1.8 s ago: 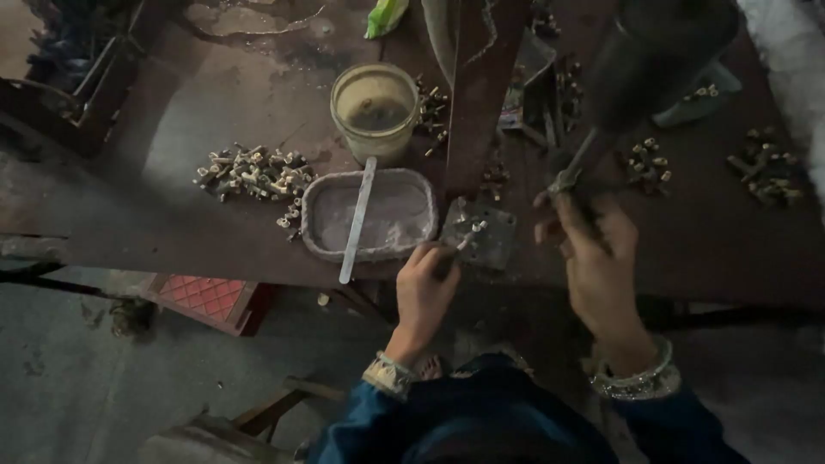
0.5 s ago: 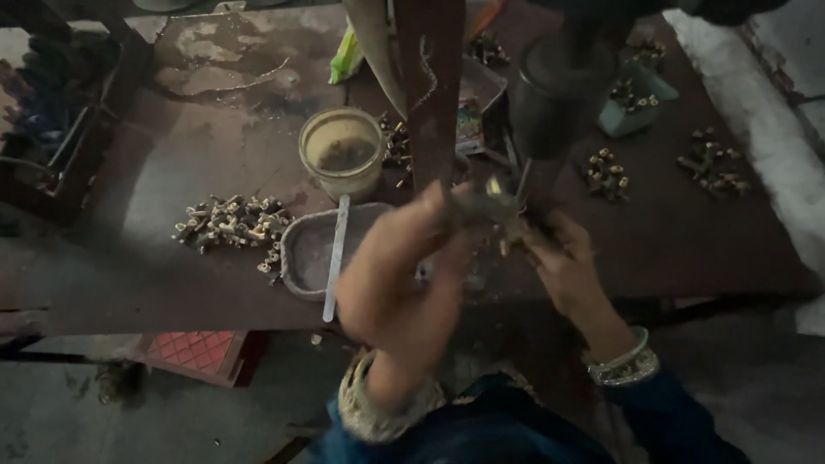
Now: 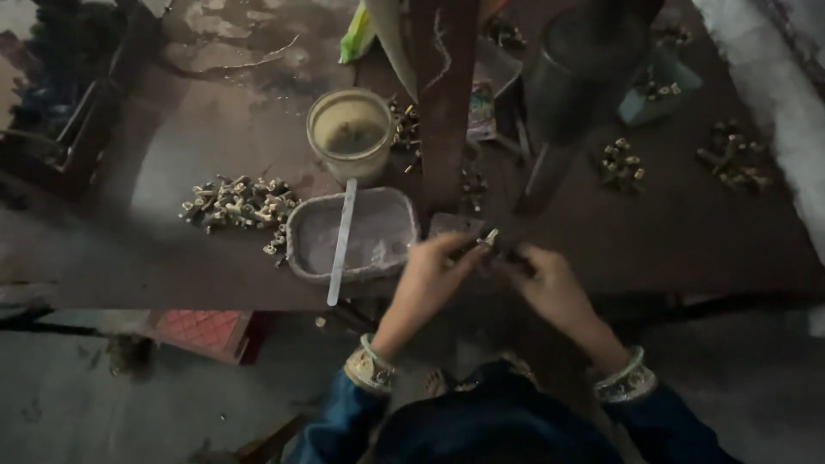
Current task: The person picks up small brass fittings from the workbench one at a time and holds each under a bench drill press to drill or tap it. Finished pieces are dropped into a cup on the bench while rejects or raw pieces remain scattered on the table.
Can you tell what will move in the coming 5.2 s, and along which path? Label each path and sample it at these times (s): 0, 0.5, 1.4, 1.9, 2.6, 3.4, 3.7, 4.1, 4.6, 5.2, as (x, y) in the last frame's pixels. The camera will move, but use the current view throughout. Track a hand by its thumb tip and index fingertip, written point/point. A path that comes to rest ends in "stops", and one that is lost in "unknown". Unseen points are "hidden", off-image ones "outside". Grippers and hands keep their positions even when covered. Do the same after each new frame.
small brass fitting: hidden (492, 255) (525, 214) (527, 210) (520, 216) (526, 220) (524, 219) (527, 218) stops
small brass fitting: hidden hidden hidden (286, 241) (476, 268) (475, 252) stops
left hand: (468, 248)/(465, 226) (417, 220)/(426, 199) (255, 242)/(253, 227) (298, 261)/(296, 243) (484, 287)/(471, 250) (251, 224)/(258, 215) (266, 230)/(273, 227) (272, 219)/(269, 207) (395, 247)/(401, 239) (402, 243)/(401, 230)
right hand: (502, 267)/(498, 256) (508, 273)/(520, 266) (527, 228)/(516, 228) (528, 220)/(519, 221) (527, 226)/(514, 222) (532, 223)/(522, 224) (531, 221)/(520, 221) (532, 240)/(514, 226) (531, 246)/(529, 225) (538, 229)/(529, 228)

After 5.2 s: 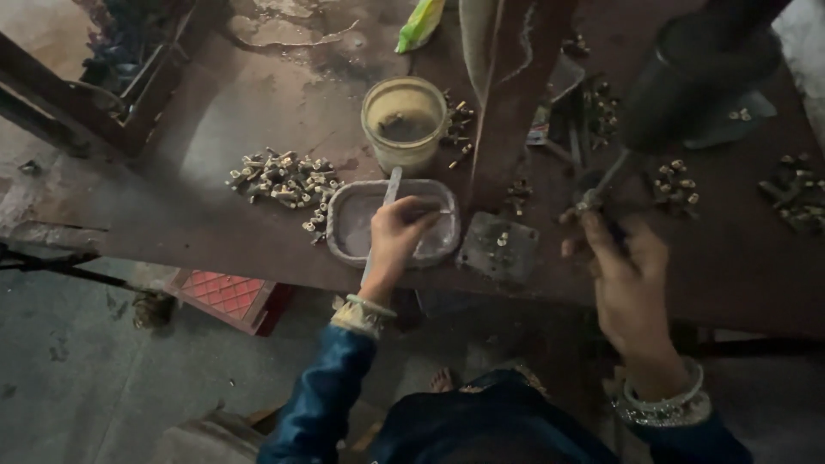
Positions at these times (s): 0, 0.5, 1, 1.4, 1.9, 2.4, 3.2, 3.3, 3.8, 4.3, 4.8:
small brass fitting: (586, 202) (591, 198) (586, 198) (585, 199) (547, 215) (516, 228) hidden hidden hidden hidden hidden
small brass fitting: (503, 238) (503, 238) (503, 238) (503, 238) hidden hidden (574, 201) (579, 198) (595, 199) (593, 199) (590, 194)
small brass pin: (443, 213) (495, 261) (506, 255) hidden hidden hidden hidden hidden hidden hidden hidden
left hand: (435, 217)/(435, 204) (492, 280)/(491, 267) (502, 255)/(488, 237) (490, 226)/(489, 212) (544, 234)/(577, 204) (496, 245)/(510, 218) (591, 216)/(571, 180) (587, 215)/(558, 178) (266, 215)/(270, 198) (325, 205)/(325, 195) (477, 235)/(484, 223)
right hand: (587, 217)/(577, 215) (592, 211)/(581, 213) (586, 210)/(574, 207) (589, 212)/(573, 205) (567, 244)/(558, 224) (525, 272)/(521, 255) (587, 229)/(578, 222) (588, 224)/(580, 217) (589, 215)/(580, 211) (589, 219)/(583, 209) (585, 212)/(577, 207)

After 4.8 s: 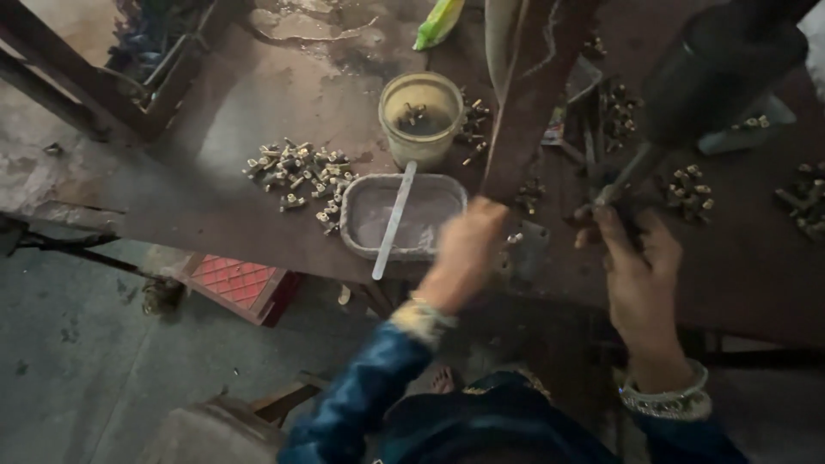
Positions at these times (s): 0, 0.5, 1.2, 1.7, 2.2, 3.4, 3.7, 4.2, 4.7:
small brass pin: hidden hidden hidden (459, 209) (501, 249) (517, 253) (519, 257) hidden hidden
left hand: (491, 231)/(498, 219) (288, 185)/(288, 181) (445, 219)/(449, 210) (449, 220)/(450, 206) (493, 269)/(492, 253) (515, 258)/(507, 238) (521, 270)/(513, 246) (515, 274)/(510, 251) (591, 230)/(616, 202)
right hand: (601, 209)/(594, 204) (606, 215)/(597, 204) (609, 217)/(597, 212) (609, 218)/(597, 212) (613, 212)/(603, 204) (613, 215)/(597, 212) (611, 215)/(597, 202) (606, 211)/(595, 208) (597, 232)/(585, 220)

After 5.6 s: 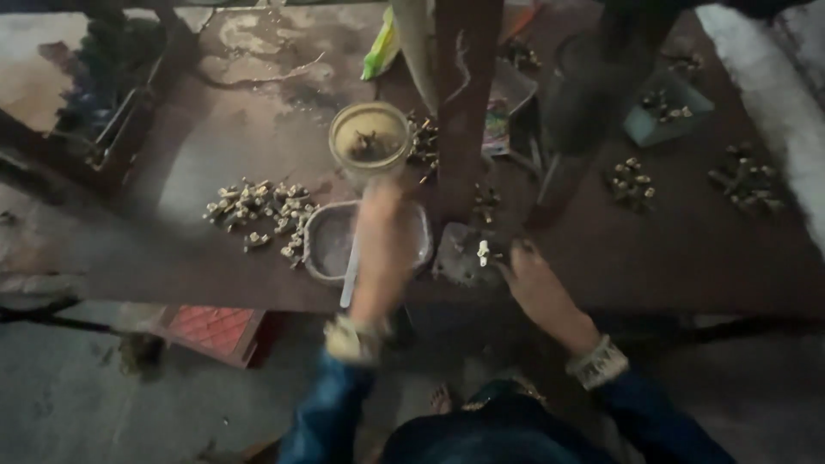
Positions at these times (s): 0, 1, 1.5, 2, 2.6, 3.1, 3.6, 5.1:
small brass fitting: (483, 253) (529, 207) (527, 205) (530, 207) (532, 208) (527, 203) (521, 210) (531, 205)
small brass fitting: hidden hidden (285, 243) (355, 249) (454, 256) stops
left hand: (408, 205)/(407, 179) (245, 257)/(242, 242) (280, 241)/(286, 231) (464, 272)/(464, 250) (271, 223)/(280, 215) (268, 217)/(260, 209) (403, 246)/(400, 241) (459, 267)/(450, 248)
right hand: (502, 267)/(513, 244) (535, 212)/(525, 209) (531, 216)/(521, 211) (536, 216)/(523, 209) (539, 215)/(529, 211) (519, 243)/(510, 219) (513, 251)/(506, 225) (538, 221)/(528, 217)

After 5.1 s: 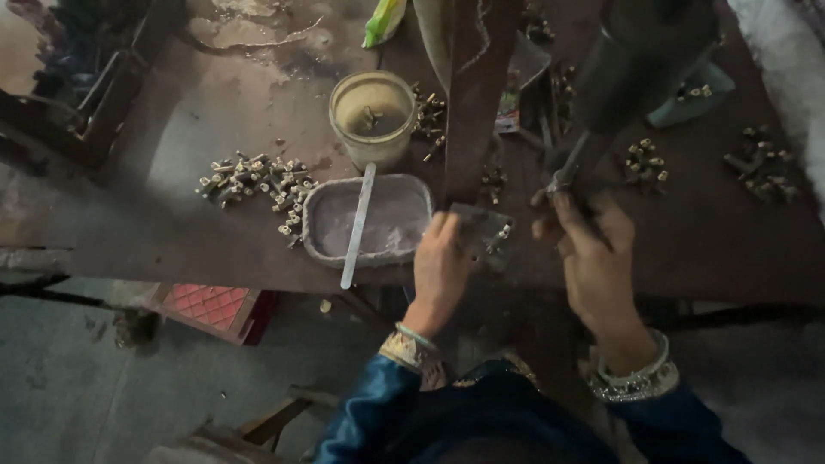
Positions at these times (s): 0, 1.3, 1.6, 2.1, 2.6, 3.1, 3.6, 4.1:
small brass fitting: (559, 182) (502, 218) (377, 105) hidden hidden hidden hidden hidden
small brass fitting: (504, 232) (511, 242) (524, 229) (558, 194) (567, 190) (553, 190) (552, 197) (569, 190)
small brass fitting: hidden hidden hidden hidden hidden (272, 198) (474, 269) hidden
left hand: (473, 244)/(465, 224) (492, 231)/(490, 215) (374, 121)/(367, 97) (554, 212)/(549, 176) (304, 227)/(301, 207) (273, 209)/(266, 197) (477, 278)/(482, 260) (517, 249)/(509, 237)
right hand: (566, 198)/(555, 194) (519, 247)/(524, 235) (513, 259)/(506, 243) (551, 223)/(545, 213) (574, 202)/(563, 205) (564, 227)/(541, 198) (564, 204)/(553, 200) (579, 201)/(570, 184)

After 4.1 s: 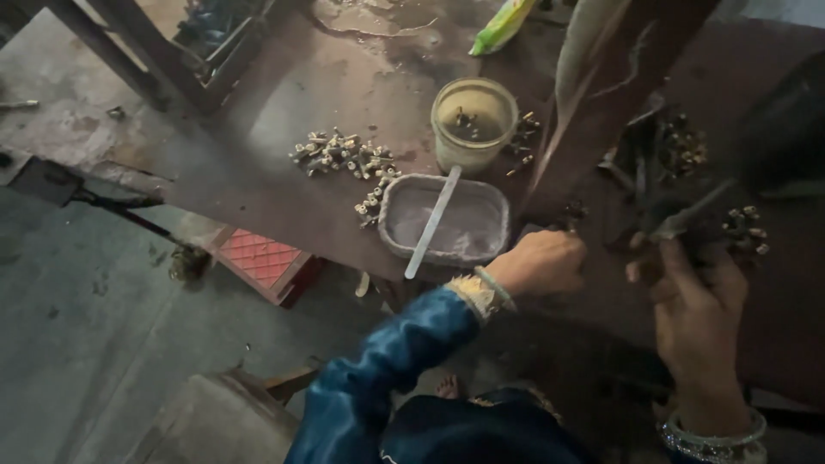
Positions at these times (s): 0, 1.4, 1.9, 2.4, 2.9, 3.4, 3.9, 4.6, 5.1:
small brass fitting: (668, 228) (668, 232) (658, 224) (646, 224) (647, 224) (652, 220) (653, 221) (647, 222) (640, 223)
left hand: (575, 278)/(568, 263) (330, 142)/(333, 137) (325, 151)/(327, 151) (322, 134)/(323, 134) (324, 145)/(321, 140) (458, 202)/(462, 190) (474, 225)/(477, 221) (521, 296)/(520, 279) (540, 289)/(534, 274)
right hand: (668, 243)/(662, 224) (671, 239)/(657, 240) (664, 236)/(651, 226) (644, 249)/(631, 234) (649, 239)/(635, 220) (654, 235)/(642, 226) (652, 233)/(646, 222) (645, 240)/(635, 233) (640, 235)/(629, 228)

